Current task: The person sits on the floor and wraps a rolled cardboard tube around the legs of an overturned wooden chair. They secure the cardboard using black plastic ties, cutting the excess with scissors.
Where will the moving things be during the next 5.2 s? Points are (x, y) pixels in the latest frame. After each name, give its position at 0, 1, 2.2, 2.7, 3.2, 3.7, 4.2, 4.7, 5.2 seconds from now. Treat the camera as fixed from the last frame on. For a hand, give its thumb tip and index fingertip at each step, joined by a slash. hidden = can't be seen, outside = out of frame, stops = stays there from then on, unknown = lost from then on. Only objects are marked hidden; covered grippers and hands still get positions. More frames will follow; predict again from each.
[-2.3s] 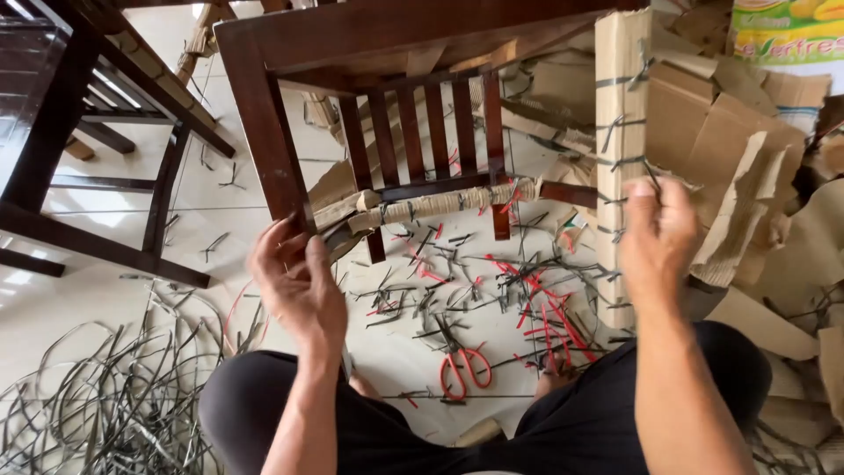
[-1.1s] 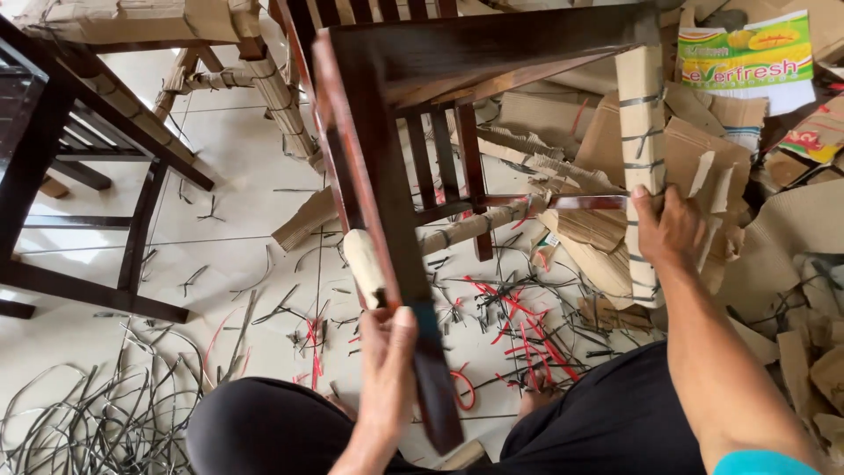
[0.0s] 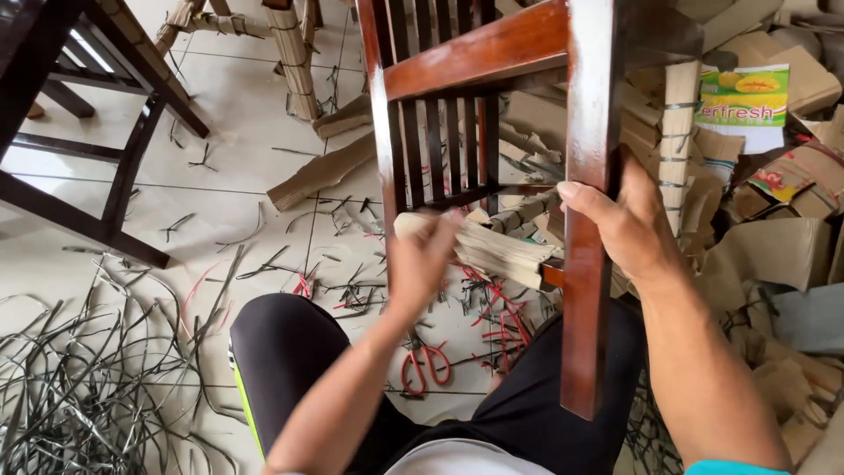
dark wooden chair: (508, 145) (483, 144) (491, 142) (478, 133) (474, 133) (474, 139) (484, 157) (477, 157) (469, 158)
rolled cardboard tube: (477, 248) (471, 275) (473, 254) (471, 229) (477, 222) (483, 234) (469, 238) stops
black plastic tie: hidden hidden hidden hidden hidden hidden hidden (646, 185) (598, 206)
left hand: (465, 217)/(456, 228) (397, 187)/(386, 197) (380, 162)/(358, 161) (374, 148)/(354, 150) (366, 148)/(359, 164) (420, 161)/(377, 123) (503, 255)/(506, 226) (512, 241)/(514, 222) (524, 250)/(531, 220)
right hand: (549, 190)/(570, 161) (555, 209)/(572, 180) (647, 173)/(611, 143) (625, 142)/(591, 137) (639, 134)/(639, 168) (631, 191)/(624, 229) (634, 191)/(621, 206) (623, 217)/(636, 201) (547, 260)/(543, 271)

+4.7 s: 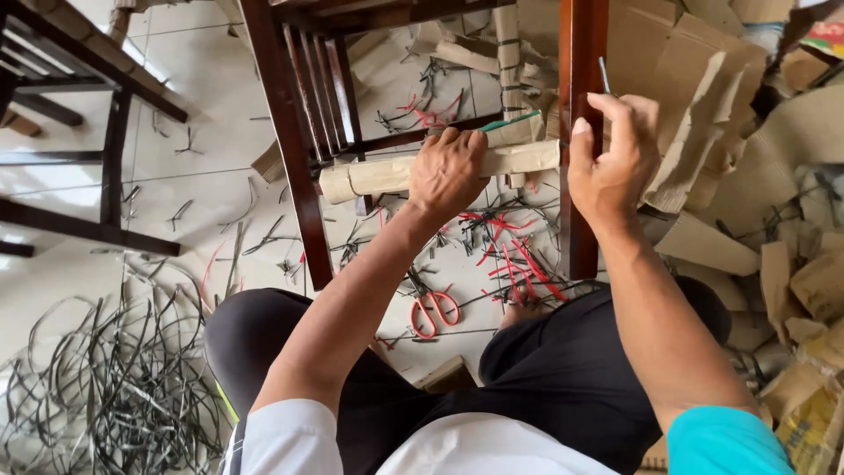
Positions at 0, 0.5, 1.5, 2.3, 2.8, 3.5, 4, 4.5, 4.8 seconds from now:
black plastic tie: (604, 77) (557, 115) (496, 166) (500, 172) (532, 170) (521, 176) (533, 161) (564, 167) (551, 152)
left hand: (481, 174)/(476, 152) (490, 183)/(489, 147) (426, 193)/(428, 153) (486, 168)/(478, 140) (508, 170)/(512, 128) (516, 169)/(527, 143) (509, 156)/(518, 147) (514, 149)/(516, 147) (511, 146)/(507, 144)
right hand: (584, 123)/(593, 100) (503, 191)/(507, 203) (503, 173)/(511, 160) (499, 157)/(506, 140) (526, 153)/(515, 148) (514, 188)/(492, 211) (521, 168)/(512, 181) (523, 148)/(517, 172) (523, 142)/(515, 162)

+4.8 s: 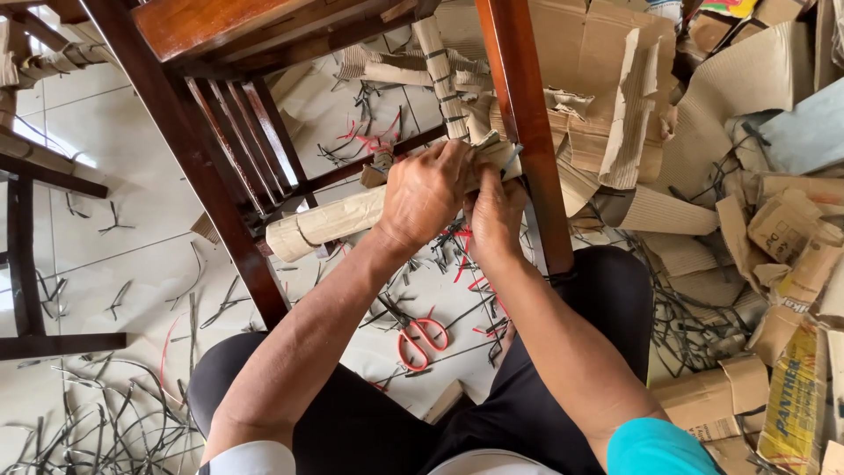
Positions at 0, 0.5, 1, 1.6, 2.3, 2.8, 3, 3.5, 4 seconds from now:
black plastic tie: (508, 161) (518, 170) (458, 162) (480, 134) (476, 177) (481, 156) (477, 165) stops
left hand: (465, 162)/(460, 161) (477, 178)/(479, 169) (458, 146)/(446, 134) (482, 150)/(486, 154) (474, 175)/(479, 184) (481, 146)/(474, 181) (478, 146)/(472, 179) (481, 174)/(485, 157) (466, 160)/(488, 155)
right hand: (477, 156)/(474, 178) (488, 200)/(456, 216) (468, 193)/(462, 204) (473, 200)/(466, 211) (465, 111)/(467, 135) (515, 143)/(509, 133) (490, 160)/(486, 154) (485, 185)/(488, 191) (511, 158)/(491, 145)

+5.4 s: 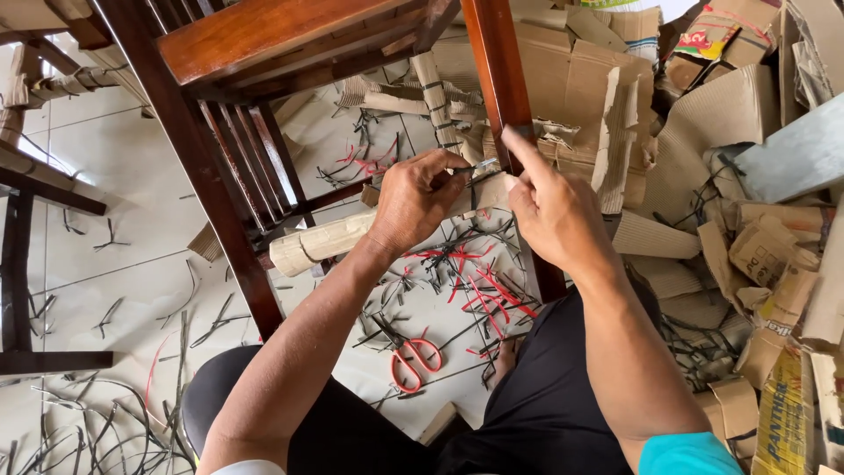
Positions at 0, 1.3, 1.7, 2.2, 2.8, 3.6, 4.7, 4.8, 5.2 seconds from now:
black plastic tie: (472, 172) (484, 158) (486, 159) (482, 115) (498, 133) (482, 179) (469, 165) (464, 167) (467, 180)
left hand: (460, 177)/(465, 169) (471, 163)/(464, 166) (461, 162)/(452, 169) (472, 127)/(475, 146) (477, 143)/(478, 143) (482, 186)/(489, 175) (466, 195)/(456, 151) (465, 194)/(455, 149) (460, 185)/(452, 142)
right hand: (520, 186)/(505, 133) (513, 170)/(512, 178) (482, 214)/(478, 221) (496, 180)/(484, 192) (495, 205)/(481, 217) (501, 178)/(495, 188) (476, 180)/(476, 173) (478, 182)/(473, 175) (480, 194)/(479, 190)

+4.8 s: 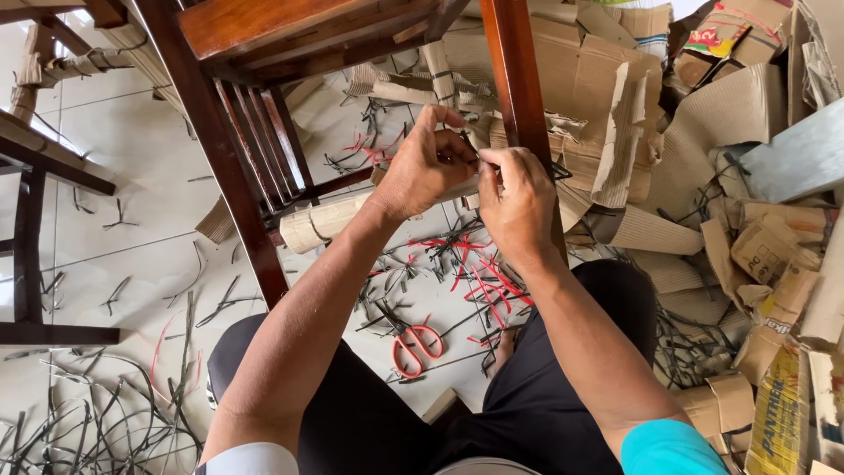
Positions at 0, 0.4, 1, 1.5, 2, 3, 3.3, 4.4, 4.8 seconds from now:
black plastic tie: (473, 148) (476, 161) (479, 164) (483, 171) (478, 167) (479, 170) (479, 184) (462, 185) (457, 183)
left hand: (473, 175)/(465, 130) (469, 166)/(463, 123) (478, 173)/(469, 166) (450, 161)/(444, 163) (466, 176)/(467, 163) (461, 153)/(455, 156) (467, 157)/(467, 154) (457, 192)/(445, 203) (443, 196)/(430, 205)
right hand: (486, 163)/(482, 155) (488, 175)/(488, 171) (489, 162)/(489, 161) (505, 172)/(505, 169) (490, 172)/(493, 169) (499, 194)/(495, 199) (482, 227)/(486, 228) (421, 269)/(413, 281) (411, 286)/(418, 303)

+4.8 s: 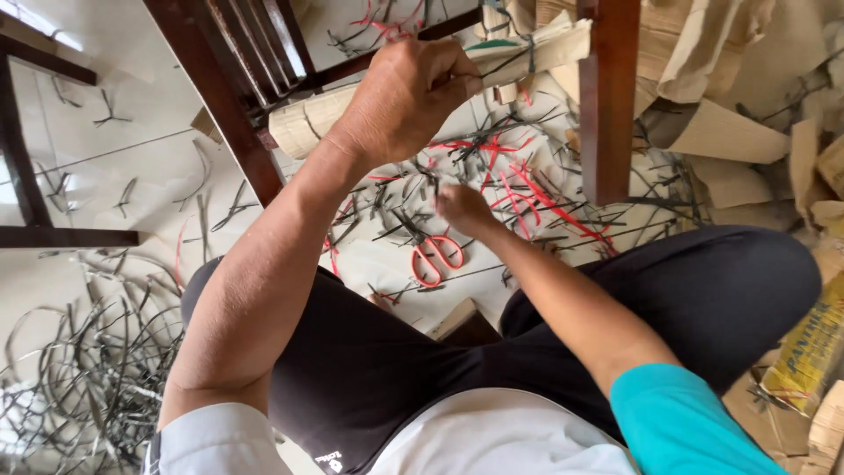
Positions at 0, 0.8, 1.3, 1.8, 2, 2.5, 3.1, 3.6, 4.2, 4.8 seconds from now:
red-handled scissors: (429, 252) (434, 242) (532, 218) (542, 172) (537, 171) (536, 141) (465, 243) (466, 255) (454, 255) (454, 255)
black plastic tie: (498, 63) (472, 60) (473, 67) (477, 71) (475, 73) (472, 79) (387, 49) (341, 52) (430, 127) (462, 98)
left hand: (477, 84)/(459, 96) (424, 81)/(432, 84) (427, 94)/(437, 91) (425, 103)/(438, 99) (426, 104)/(435, 100) (428, 111)/(436, 107) (372, 76)/(377, 79) (343, 79)/(345, 82) (429, 109)/(435, 102) (430, 74)/(430, 62)
right hand: (432, 196)/(440, 214) (439, 262)/(438, 243) (534, 241)/(498, 218) (519, 173)/(498, 148) (516, 176)/(497, 155) (520, 139)/(502, 137) (449, 260)/(461, 243) (469, 257)/(469, 248) (433, 147)/(419, 155) (433, 121)/(436, 128)

